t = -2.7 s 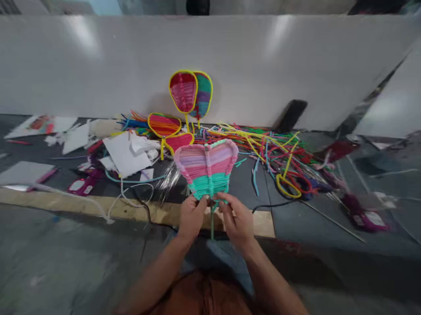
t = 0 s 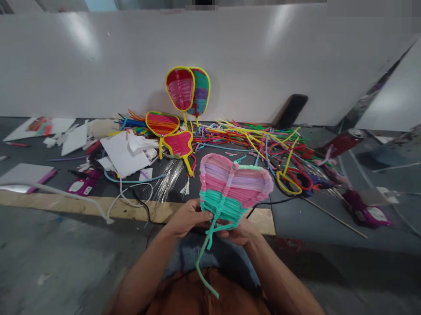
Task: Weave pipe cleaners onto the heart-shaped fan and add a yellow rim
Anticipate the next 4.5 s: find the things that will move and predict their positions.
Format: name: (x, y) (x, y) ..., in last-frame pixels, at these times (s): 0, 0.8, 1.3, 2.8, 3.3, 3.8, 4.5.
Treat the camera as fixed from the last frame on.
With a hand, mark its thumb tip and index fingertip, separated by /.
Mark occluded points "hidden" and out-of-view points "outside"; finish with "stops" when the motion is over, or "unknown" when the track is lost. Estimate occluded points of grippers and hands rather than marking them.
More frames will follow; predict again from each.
pink and teal heart-shaped pipe cleaner fan: (228, 191) (228, 188) (213, 177) (224, 190) (227, 190) (231, 191) (221, 183)
left hand: (215, 215)/(214, 211) (220, 214)/(221, 212) (208, 202)/(208, 201) (212, 218)/(209, 210) (214, 212)/(213, 208) (216, 213)/(214, 209) (210, 207)/(208, 204)
right hand: (215, 216)/(215, 216) (218, 215)/(221, 219) (236, 205)/(231, 200) (210, 218)/(213, 222) (214, 214)/(214, 218) (215, 214)/(215, 220) (215, 214)/(217, 214)

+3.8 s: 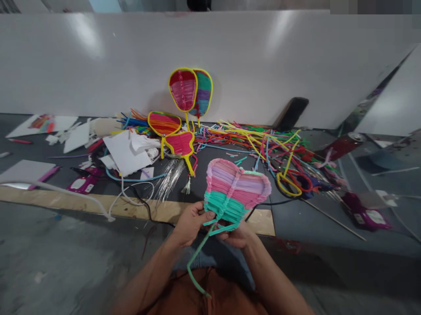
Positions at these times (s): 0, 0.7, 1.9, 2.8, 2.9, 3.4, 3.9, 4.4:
pink and teal heart-shaped pipe cleaner fan: (232, 191) (222, 183) (210, 178) (213, 176) (217, 175) (209, 175) (207, 174) (213, 177)
left hand: (217, 212)/(215, 208) (211, 206)/(209, 203) (199, 200)/(201, 199) (205, 208)/(202, 202) (205, 209)/(203, 203) (206, 207)/(203, 197) (205, 203)/(202, 198) (211, 210)/(206, 202)
right hand: (215, 213)/(216, 219) (215, 214)/(217, 213) (210, 207)/(210, 212) (210, 211)/(210, 214) (210, 210)/(212, 217) (205, 217)/(202, 216) (226, 209)/(226, 201) (217, 204)/(219, 203)

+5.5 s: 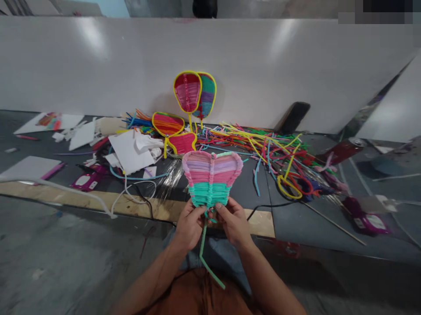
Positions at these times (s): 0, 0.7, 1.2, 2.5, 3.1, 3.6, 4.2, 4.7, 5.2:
pink and teal heart-shaped pipe cleaner fan: (211, 179) (213, 177) (212, 177) (207, 174) (204, 192) (204, 195) (204, 198) (199, 193) (212, 184)
left hand: (210, 206)/(205, 201) (208, 206)/(206, 201) (211, 204)/(206, 199) (213, 207)/(208, 204) (217, 214)/(214, 212) (214, 226)/(215, 216) (210, 228)/(209, 231) (209, 216)/(205, 226) (213, 216)/(209, 225)
right hand: (218, 204)/(217, 202) (217, 203)/(215, 203) (214, 206)/(214, 207) (217, 208)/(212, 205) (222, 208)/(217, 209) (220, 217)/(215, 218) (215, 214)/(215, 218) (226, 204)/(220, 200) (220, 212)/(217, 210)

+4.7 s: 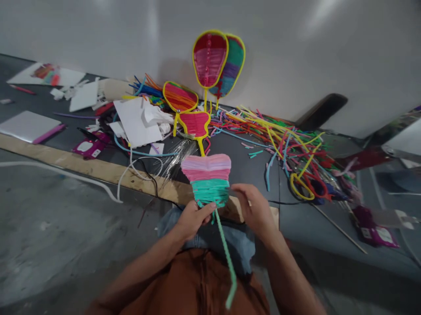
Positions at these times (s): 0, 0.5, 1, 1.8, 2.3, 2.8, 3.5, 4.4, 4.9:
pink and teal heart-shaped pipe cleaner fan: (209, 179) (225, 171) (224, 171) (233, 177) (231, 180) (231, 182) (233, 184) stops
left hand: (217, 203)/(210, 212) (222, 204)/(215, 212) (222, 203)/(211, 215) (230, 213)/(228, 214) (226, 217)/(225, 214) (223, 224)/(228, 213) (228, 218)/(229, 212) (219, 222)/(216, 215) (223, 217)/(220, 211)
right hand: (237, 194)/(230, 189) (231, 202)/(227, 199) (240, 200)/(237, 194) (231, 206)/(229, 206) (231, 207)/(229, 205) (230, 209)/(228, 210) (236, 216)/(233, 217) (238, 219)/(234, 222) (240, 220)/(235, 221)

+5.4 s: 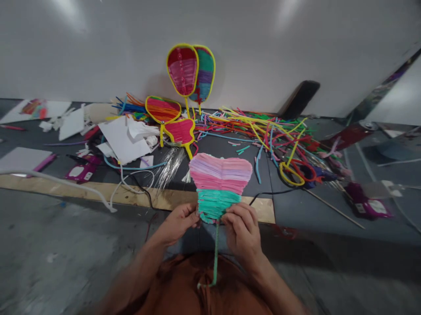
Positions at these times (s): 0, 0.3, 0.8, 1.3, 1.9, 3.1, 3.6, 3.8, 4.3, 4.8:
pink and teal heart-shaped pipe cleaner fan: (220, 186) (220, 186) (220, 185) (215, 185) (203, 179) stops
left hand: (204, 213)/(205, 217) (202, 217)/(204, 217) (198, 211)/(196, 215) (189, 220)/(201, 221) (196, 204)/(198, 205) (198, 202)/(199, 202) (198, 205)/(200, 203) (196, 207)/(200, 204) (194, 208)/(200, 205) (197, 203)/(198, 203)
right hand: (228, 216)/(222, 219) (228, 216)/(222, 219) (229, 214)/(222, 218) (225, 213)/(220, 217) (213, 197)/(211, 201) (213, 199)/(210, 201) (213, 198)/(210, 201) (213, 198)/(210, 202) (212, 199)/(210, 201) (214, 195)/(211, 200)

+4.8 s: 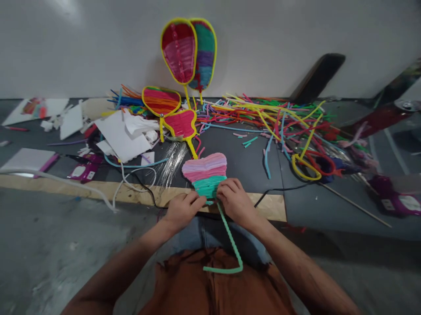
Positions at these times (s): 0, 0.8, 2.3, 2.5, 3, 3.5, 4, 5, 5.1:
pink and teal heart-shaped pipe cleaner fan: (207, 175) (205, 176) (219, 169) (219, 167) (213, 168) (212, 167) (213, 171) (219, 170) (214, 169)
left hand: (201, 201)/(202, 201) (197, 205)/(203, 206) (205, 202)/(204, 205) (203, 197)/(204, 203) (219, 198)/(222, 198) (219, 198)/(223, 196) (219, 198)/(217, 193) stops
right hand: (219, 193)/(216, 198) (221, 192)/(218, 198) (229, 206)/(223, 207) (227, 200)/(221, 202) (232, 201)/(225, 200) (228, 199)/(224, 199) (227, 200)/(224, 203) (229, 196)/(227, 197) (234, 195)/(230, 194)

